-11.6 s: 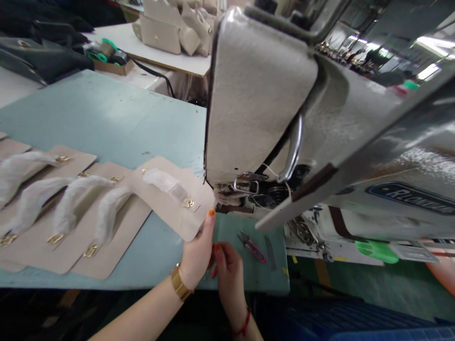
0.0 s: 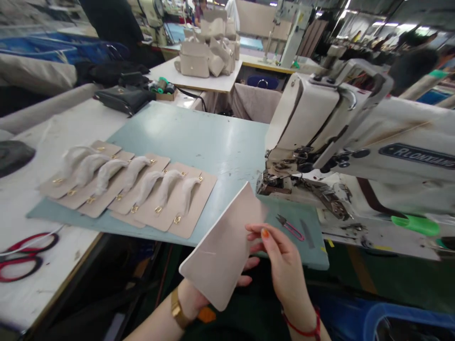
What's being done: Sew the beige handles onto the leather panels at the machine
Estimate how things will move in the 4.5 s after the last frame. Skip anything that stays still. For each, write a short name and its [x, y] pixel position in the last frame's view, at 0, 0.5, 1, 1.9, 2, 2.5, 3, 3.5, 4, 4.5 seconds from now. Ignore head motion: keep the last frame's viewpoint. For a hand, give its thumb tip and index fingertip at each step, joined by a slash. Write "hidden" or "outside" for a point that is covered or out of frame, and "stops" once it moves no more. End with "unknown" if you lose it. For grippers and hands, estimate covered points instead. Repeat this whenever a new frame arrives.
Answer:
beige leather panel with wrapped handle: [224, 246] [233, 249] [215, 257] [213, 240] [213, 240] [211, 236] [214, 233] [219, 236] [218, 239] [210, 242]
pink thread snips: [290, 227] [290, 227] [290, 227] [290, 227] [290, 227] [290, 227] [290, 227] [286, 224] [253, 216] [230, 220]
left hand: [220, 239]/[240, 235] [227, 245]/[246, 245] [205, 238]/[218, 249] [192, 210]/[199, 211] [192, 210]/[199, 210] [194, 213]/[196, 212] [201, 217]/[208, 213] [204, 215]/[213, 211] [212, 228]/[223, 219] [211, 229]/[218, 220]
right hand: [263, 229]/[250, 228] [274, 245]/[262, 239] [205, 228]/[207, 236] [208, 212]/[212, 217] [209, 211]/[213, 217] [209, 211]/[212, 217] [237, 209]/[235, 206] [287, 226]/[287, 223] [246, 222]/[244, 214] [217, 229]/[221, 226]

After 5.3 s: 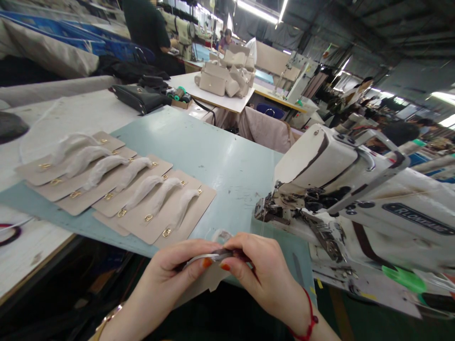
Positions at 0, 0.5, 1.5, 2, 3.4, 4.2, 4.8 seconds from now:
beige leather panel with wrapped handle: [209, 273] [210, 273] [213, 271] [214, 271] [224, 266] [229, 270] [221, 268]
pink thread snips: [230, 254] [231, 255] [238, 254] [241, 256] [252, 257] [253, 268] [275, 260]
left hand: [209, 259]/[221, 251] [209, 260]/[221, 252] [214, 259]/[227, 252] [214, 263]/[229, 255] [226, 266]/[242, 260] [232, 273]/[248, 266] [225, 258]/[237, 251]
right hand: [222, 261]/[223, 256] [224, 259]/[225, 257] [226, 261]/[231, 258] [231, 259]/[238, 262] [243, 266]/[255, 262] [240, 269]/[260, 275] [262, 261]/[261, 256]

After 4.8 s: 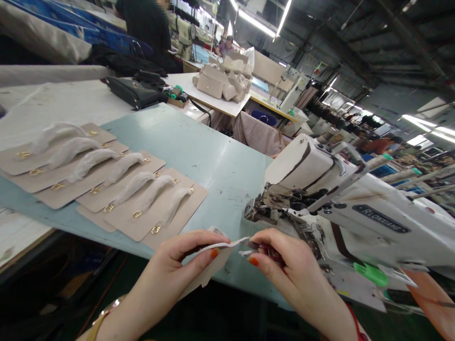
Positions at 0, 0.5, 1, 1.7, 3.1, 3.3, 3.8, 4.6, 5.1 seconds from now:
beige leather panel with wrapped handle: [212, 259] [210, 259] [200, 269] [198, 267] [200, 271] [200, 271] [206, 264] [223, 263] [223, 261]
pink thread snips: [262, 250] [242, 241] [227, 240] [221, 242] [224, 245] [223, 246] [244, 232] [253, 294] [262, 319]
left hand: [217, 250]/[228, 244] [210, 246]/[220, 239] [197, 244]/[204, 244] [195, 244]/[201, 242] [198, 246]/[204, 246] [198, 246]/[204, 246] [198, 244]/[205, 243] [205, 301]/[210, 285] [212, 276]/[209, 255]
right hand: [250, 252]/[249, 249] [232, 244]/[230, 243] [219, 242]/[215, 238] [213, 244]/[212, 239] [216, 248]/[214, 243] [215, 247]/[213, 243] [242, 234]/[235, 234] [244, 284]/[236, 292] [247, 327]/[236, 289]

